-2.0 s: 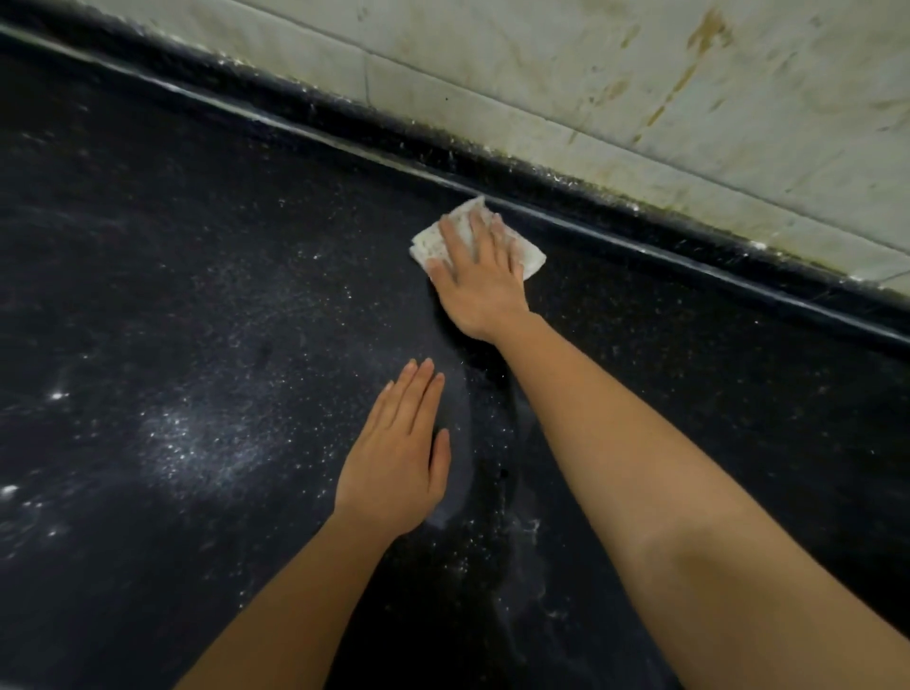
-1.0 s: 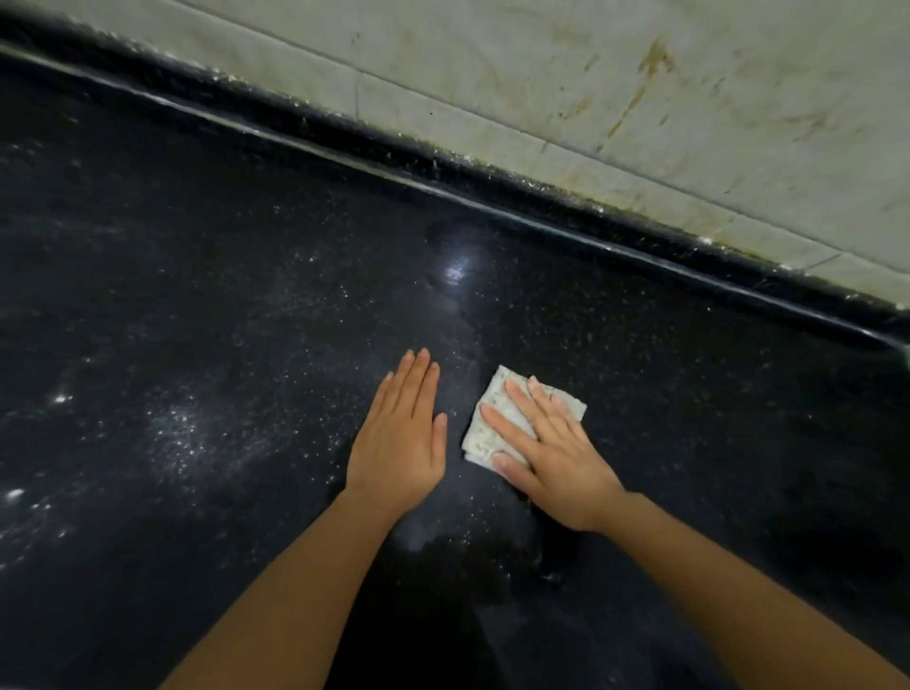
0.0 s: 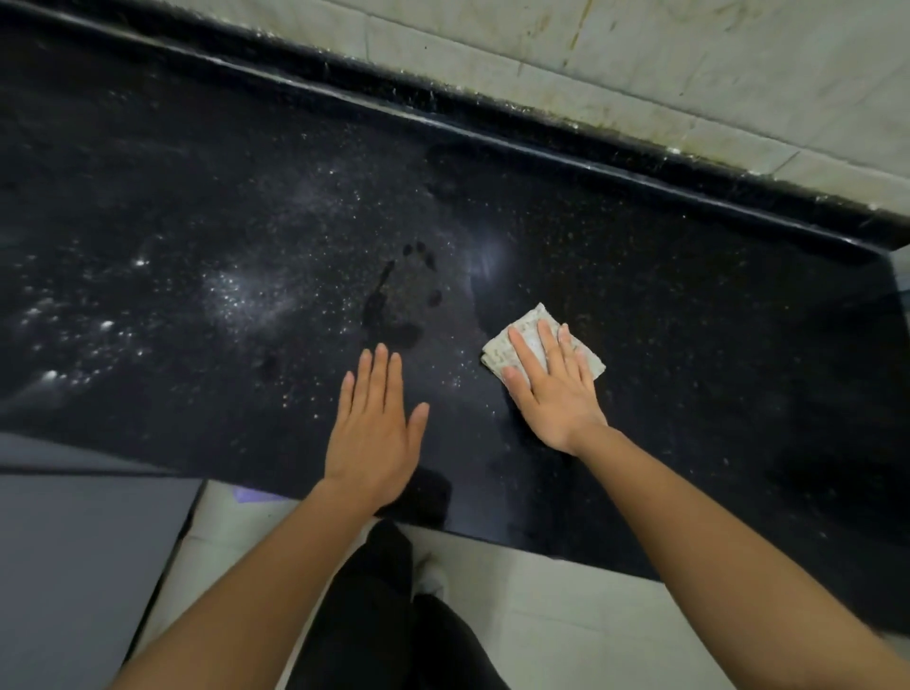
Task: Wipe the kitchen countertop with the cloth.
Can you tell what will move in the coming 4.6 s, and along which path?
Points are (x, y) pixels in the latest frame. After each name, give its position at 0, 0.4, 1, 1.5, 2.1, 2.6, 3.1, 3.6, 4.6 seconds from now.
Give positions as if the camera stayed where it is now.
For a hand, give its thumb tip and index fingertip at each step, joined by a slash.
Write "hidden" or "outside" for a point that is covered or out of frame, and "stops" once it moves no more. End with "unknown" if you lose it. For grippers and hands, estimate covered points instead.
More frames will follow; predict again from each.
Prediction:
folded white cloth: (542, 353) (523, 445) (510, 325) (576, 494) (383, 475) (444, 361) (444, 293) (384, 365) (410, 252)
left hand: (422, 401)/(390, 348) (347, 441)/(276, 399) (343, 437)/(265, 401) (342, 438)/(263, 402) (274, 453)/(234, 398) (251, 436)/(203, 389) (247, 430)/(202, 385) (255, 423)/(198, 382) (248, 420)/(198, 381)
right hand: (510, 367)/(515, 326) (490, 480)/(490, 419) (472, 333)/(483, 297) (536, 498)/(554, 447) (340, 501)/(356, 440) (409, 372)/(423, 330) (407, 306)/(422, 269) (367, 399)/(347, 360) (384, 276)/(383, 237)

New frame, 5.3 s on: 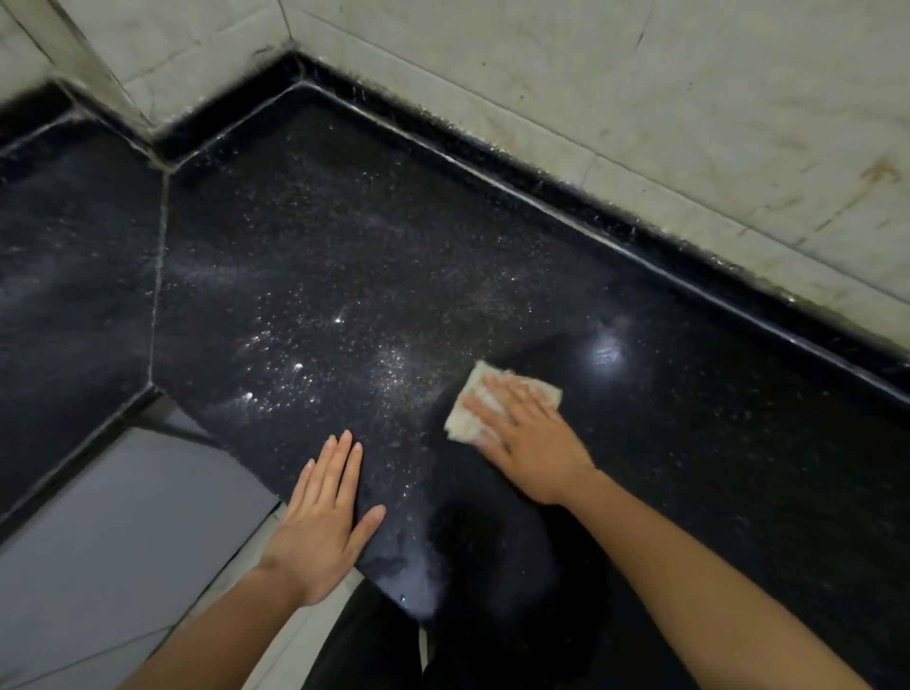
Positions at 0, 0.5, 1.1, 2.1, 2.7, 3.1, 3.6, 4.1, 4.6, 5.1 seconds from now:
folded white cloth: (500, 405) (584, 330) (703, 368) (638, 294) (646, 299) (504, 222) (660, 327) (512, 267) (475, 343) (490, 247)
left hand: (383, 501)/(355, 440) (435, 322)/(407, 278) (443, 270)/(426, 233) (444, 268)/(427, 232) (443, 267)/(425, 229) (443, 266)/(424, 228) (444, 269)/(427, 233) (444, 268)/(425, 233) (419, 262)/(416, 228) (357, 268)/(334, 233)
right hand: (478, 436)/(471, 387) (547, 323)/(570, 299) (665, 353)/(699, 337) (612, 272)/(646, 265) (619, 284)/(645, 269) (476, 218)/(496, 200) (627, 317)/(655, 299) (480, 267)/(498, 244) (443, 365)/(447, 329) (461, 253)/(472, 228)

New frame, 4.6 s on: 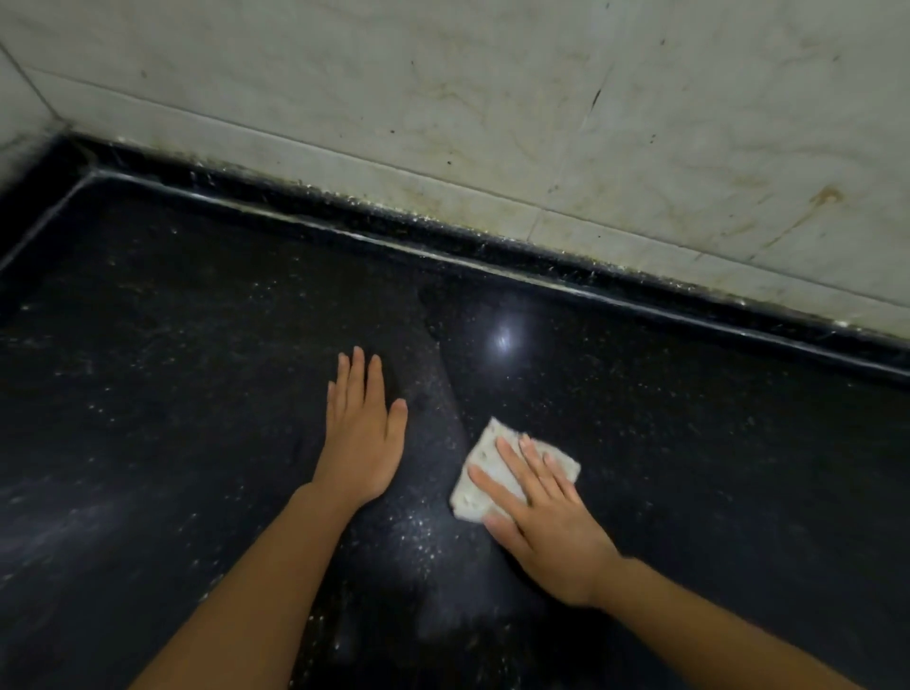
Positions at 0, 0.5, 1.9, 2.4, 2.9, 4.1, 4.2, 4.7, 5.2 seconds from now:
folded white cloth: (512, 471) (463, 338) (461, 390) (550, 654) (528, 648) outside outside outside outside
left hand: (399, 392)/(372, 347) (314, 427)/(257, 389) (313, 430)/(259, 390) (400, 680)/(344, 618) outside outside outside outside outside
right hand: (487, 515)/(468, 464) (433, 356)/(429, 319) (433, 418)/(425, 372) outside/(499, 635) outside/(474, 637) outside/(533, 657) outside/(462, 666) outside outside

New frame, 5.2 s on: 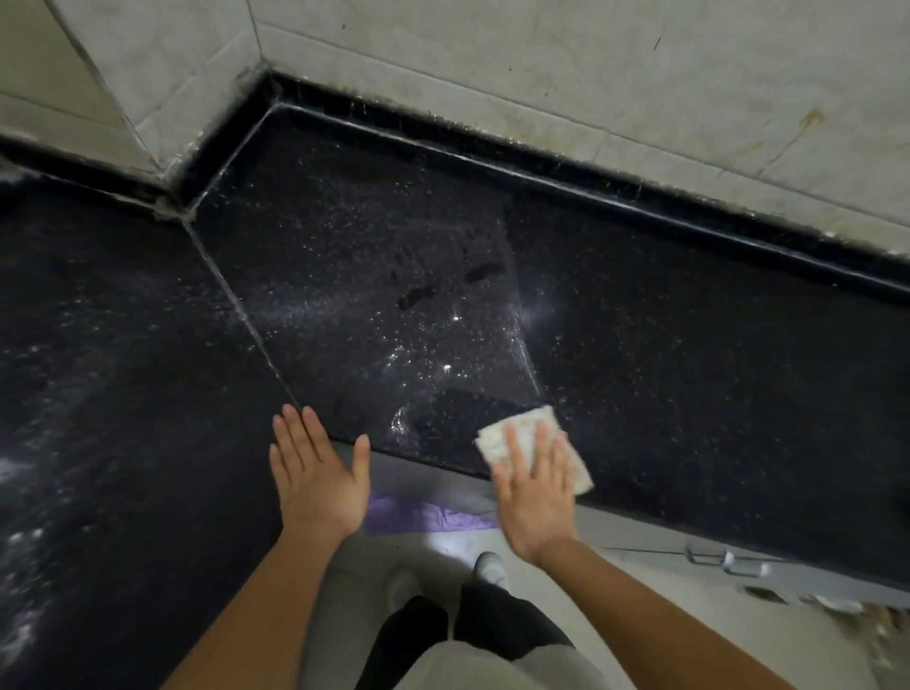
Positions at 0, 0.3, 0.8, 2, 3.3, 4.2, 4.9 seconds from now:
folded white cloth: (533, 452) (379, 399) (514, 400) (564, 323) (535, 309) (470, 338) (477, 373)
left hand: (358, 435)/(296, 408) (342, 432)/(299, 402) (353, 432)/(297, 405) (382, 411)/(299, 403) (384, 409)/(301, 402) (359, 423)/(295, 403) (322, 439)/(298, 397)
right hand: (500, 456)/(518, 413) (355, 428)/(340, 390) (487, 419)/(482, 382) (541, 338)/(539, 307) (506, 313)/(514, 284) (443, 351)/(448, 312) (470, 404)/(443, 380)

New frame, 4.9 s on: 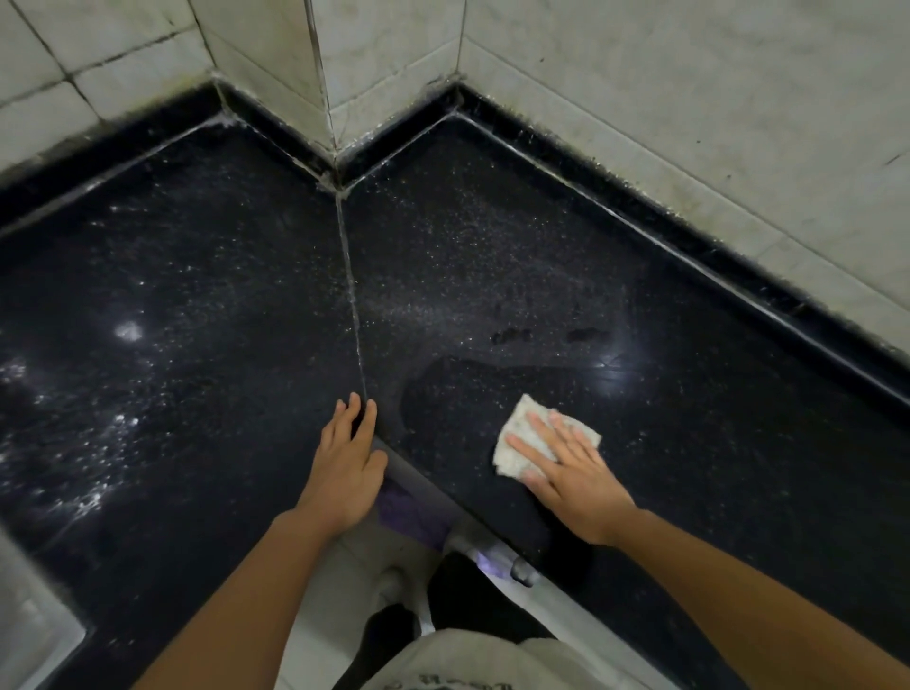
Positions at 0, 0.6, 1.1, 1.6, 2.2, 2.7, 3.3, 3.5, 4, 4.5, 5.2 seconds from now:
folded white cloth: (543, 440) (481, 439) (691, 417) (639, 360) (607, 362) (609, 282) (596, 372) (631, 340) (518, 355) (472, 328) (516, 299)
left hand: (375, 442)/(370, 393) (381, 439)/(367, 392) (500, 428)/(485, 383) (531, 443)/(555, 399) (530, 443)/(552, 401) (527, 438)/(551, 402) (514, 434)/(537, 412) (487, 433)/(510, 413) (413, 394)/(413, 362) (411, 392)/(400, 363) (417, 381)/(398, 370)
right hand: (524, 468)/(506, 432) (459, 470)/(442, 431) (658, 402)/(679, 380) (617, 378)/(607, 345) (583, 385)/(578, 350) (586, 292)/(584, 269) (586, 393)/(567, 364) (602, 341)/(615, 317) (497, 377)/(492, 340) (442, 339)/(452, 307) (487, 296)/(503, 273)

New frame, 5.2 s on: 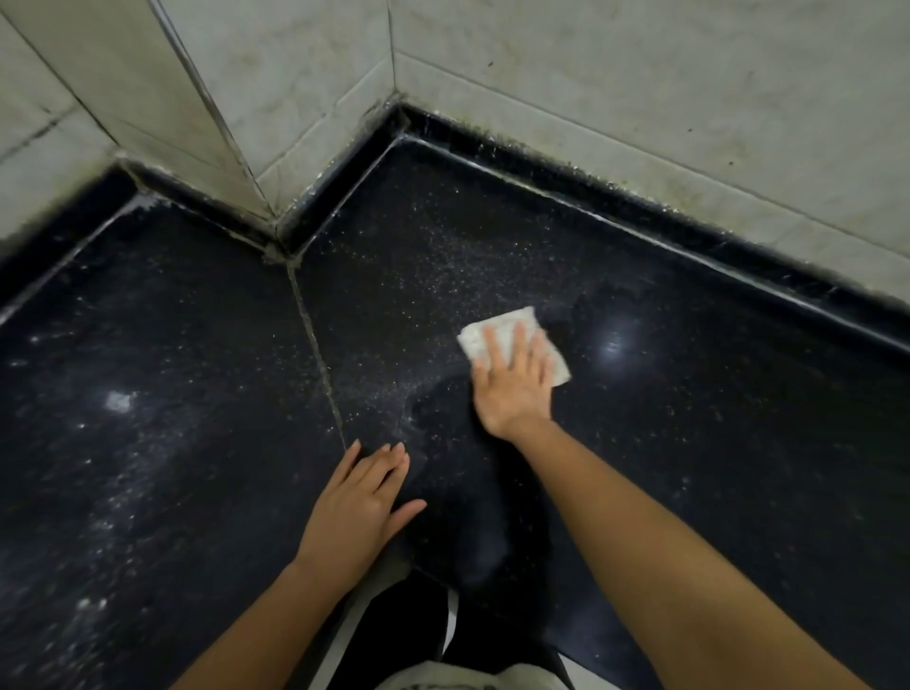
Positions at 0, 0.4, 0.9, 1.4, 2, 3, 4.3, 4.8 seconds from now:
folded white cloth: (513, 350) (581, 330) (622, 366) (682, 300) (734, 317) (680, 279) (491, 333) (530, 256)
left hand: (421, 486)/(396, 462) (480, 459)/(464, 409) (550, 396)/(541, 349) (553, 395)/(545, 348) (551, 395)/(545, 348) (548, 396)/(541, 349) (393, 292)/(369, 262) (313, 260)/(251, 244)
right hand: (480, 355)/(493, 321) (555, 343)/(554, 310) (597, 392)/(588, 355) (650, 289)/(669, 272) (706, 307)/(722, 288) (652, 269)/(671, 252) (475, 366)/(458, 331) (499, 262)/(511, 237)

